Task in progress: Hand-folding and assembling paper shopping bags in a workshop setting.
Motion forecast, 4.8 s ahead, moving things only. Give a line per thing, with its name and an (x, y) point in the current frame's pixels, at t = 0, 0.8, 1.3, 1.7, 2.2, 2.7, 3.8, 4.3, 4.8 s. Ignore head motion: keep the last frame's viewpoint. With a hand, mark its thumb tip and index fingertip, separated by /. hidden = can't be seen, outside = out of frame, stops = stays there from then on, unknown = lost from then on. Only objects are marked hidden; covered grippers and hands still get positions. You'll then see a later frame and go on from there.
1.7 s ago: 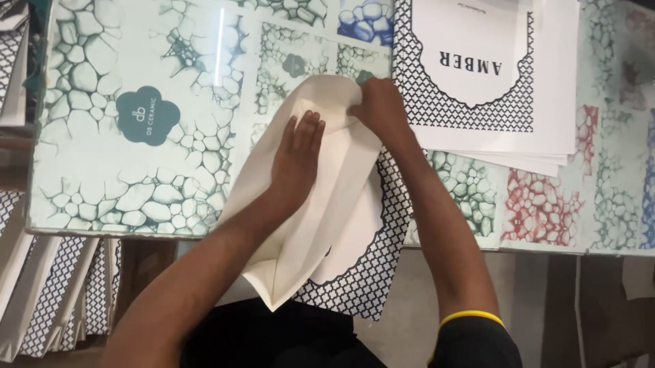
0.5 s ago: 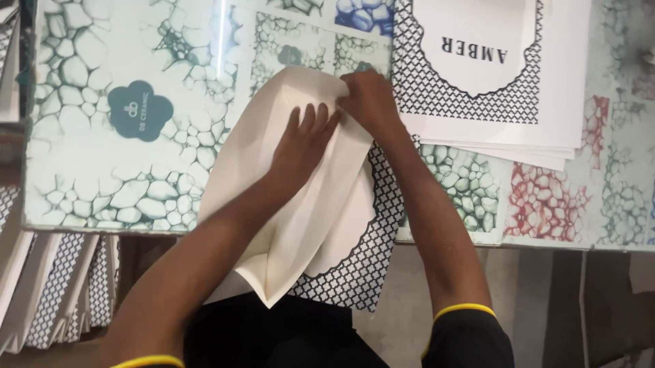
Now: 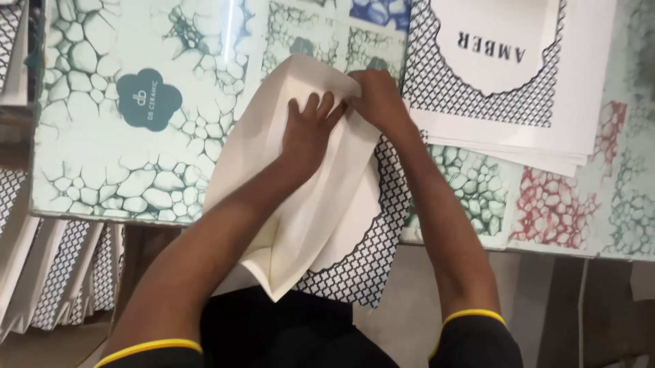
white AMBER paper bag with black lattice pattern: (312, 192) (310, 190) (296, 193) (288, 192) (272, 179) (245, 144) (263, 87) (242, 151) (243, 134)
left hand: (316, 136)/(341, 101) (308, 125)/(313, 90) (300, 122)/(314, 94) (297, 130)/(306, 98) (272, 123)/(282, 87) (248, 95)/(250, 66) (252, 35)/(254, 9) (242, 99)/(248, 62) (241, 85)/(244, 56)
right hand: (349, 102)/(347, 88) (347, 95)/(342, 90) (341, 89)/(332, 79) (328, 93)/(320, 87) (319, 129)/(321, 111) (409, 206)/(554, 219) unknown

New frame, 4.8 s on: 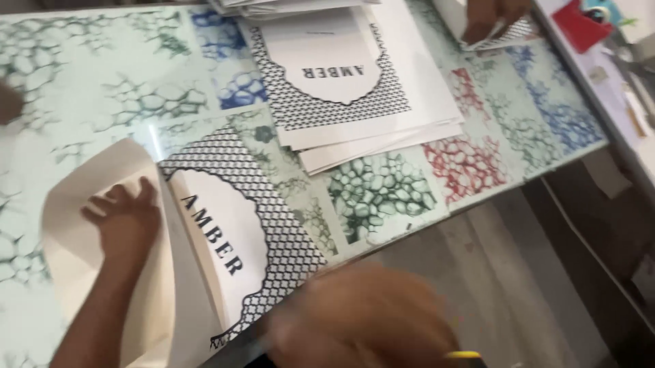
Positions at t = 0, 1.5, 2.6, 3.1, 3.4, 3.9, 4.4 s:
white AMBER paper bag with black lattice pattern: (174, 243) (175, 201) (190, 205) (189, 199) (193, 205) (206, 187) (185, 191)
left hand: (152, 206)/(143, 182) (168, 297)/(189, 272) (198, 288)/(173, 276) unknown
right hand: (263, 308)/(247, 267) (195, 301)/(204, 239) (220, 285)/(195, 272) (214, 294)/(206, 290) (225, 294)/(211, 290) (228, 281)/(247, 226) (234, 275)/(222, 247)

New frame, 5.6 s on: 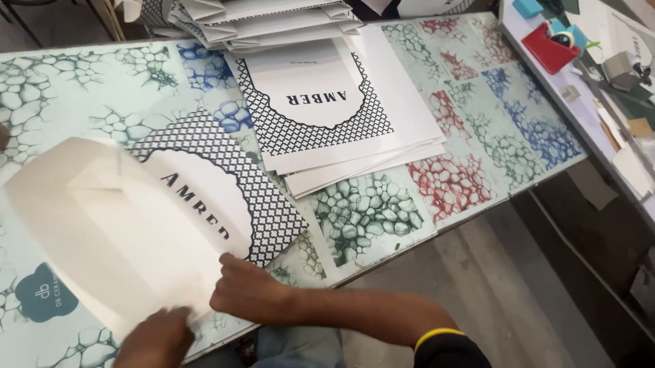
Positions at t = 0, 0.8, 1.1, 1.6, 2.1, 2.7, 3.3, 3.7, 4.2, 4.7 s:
white AMBER paper bag with black lattice pattern: (154, 220) (165, 205) (175, 212) (174, 211) (172, 212) (178, 212) (182, 212) (185, 214) (184, 212) (185, 208)
left hand: (188, 337)/(190, 313) (187, 322)/(200, 301) (162, 334)/(171, 316) (160, 333)/(180, 321) (154, 327)/(176, 317) (177, 323)/(166, 288) (195, 297)/(176, 267) (194, 292)/(182, 260) (199, 263)/(189, 229) (191, 266)/(183, 234)
right hand: (228, 295)/(237, 298) (232, 293)/(238, 295) (221, 304)/(227, 308) (223, 306)/(228, 310) (224, 293)/(226, 298) (200, 283)/(197, 260) (212, 268)/(206, 244) (213, 267)/(199, 242) (205, 273)/(198, 237) (200, 279)/(196, 238)

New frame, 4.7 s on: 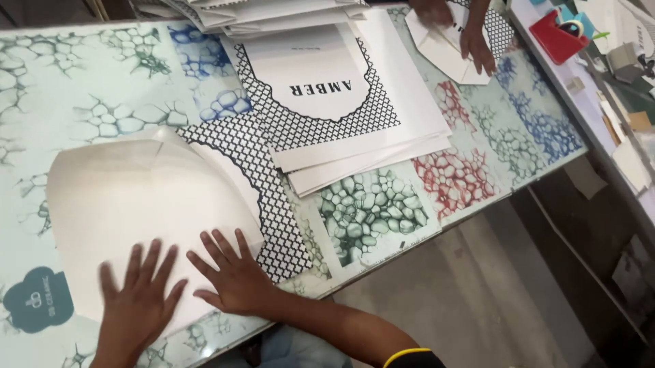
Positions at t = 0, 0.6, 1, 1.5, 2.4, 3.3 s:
white AMBER paper bag with black lattice pattern: (179, 220) (176, 225) (175, 237) (174, 242) (181, 262) (183, 262)
left hand: (187, 283)/(178, 248) (195, 283)/(168, 252) (191, 298)/(165, 268) (166, 305)/(122, 286) (167, 214)/(160, 175) (105, 224)/(81, 194)
right hand: (197, 296)/(191, 253) (200, 305)/(195, 256) (213, 305)/(217, 241) (213, 306)/(215, 244) (167, 227)/(163, 181) (163, 217)/(168, 164)

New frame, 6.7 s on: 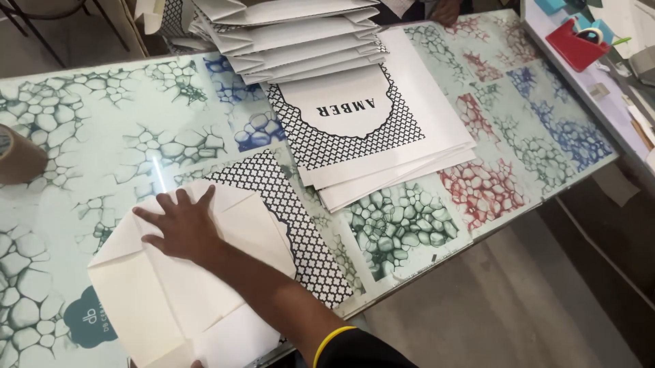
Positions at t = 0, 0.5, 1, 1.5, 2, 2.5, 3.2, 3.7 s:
white AMBER paper bag with black lattice pattern: (217, 261) (216, 268) (244, 266) (238, 257) (243, 257) (244, 254) (240, 256) (246, 266)
right hand: (145, 240)/(136, 208) (144, 242)/(137, 210) (126, 210)/(149, 209) (158, 224)/(151, 205) (151, 227)/(138, 203) (167, 219)/(156, 193) (161, 217)/(151, 199) (305, 158)/(279, 151)

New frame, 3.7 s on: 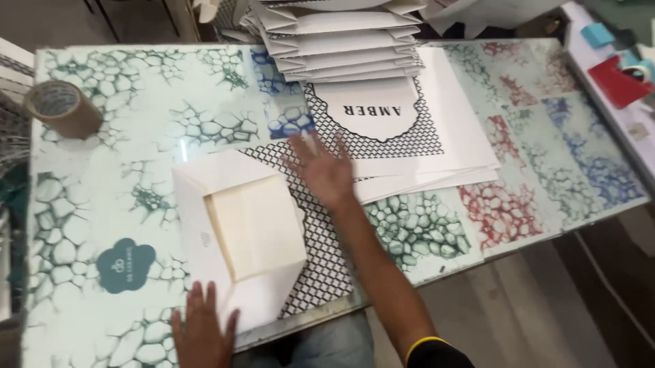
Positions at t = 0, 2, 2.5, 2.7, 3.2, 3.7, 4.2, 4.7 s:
white AMBER paper bag with black lattice pattern: (261, 237) (211, 239) (203, 245) (208, 245) (207, 241) (205, 241) (206, 247) (205, 239)
left hand: (233, 307)/(211, 279) (187, 338)/(179, 316) (199, 301)/(167, 274) (217, 279)/(193, 244) (236, 257)/(233, 220) (218, 284)/(214, 245) (197, 287)/(171, 265) unknown
right hand: (331, 144)/(308, 135) (274, 178)/(274, 171) (248, 191)/(251, 160) (240, 206)/(248, 162) (234, 203)/(240, 164) (232, 203)/(243, 161) (231, 200)/(241, 165) (235, 199)/(248, 163)

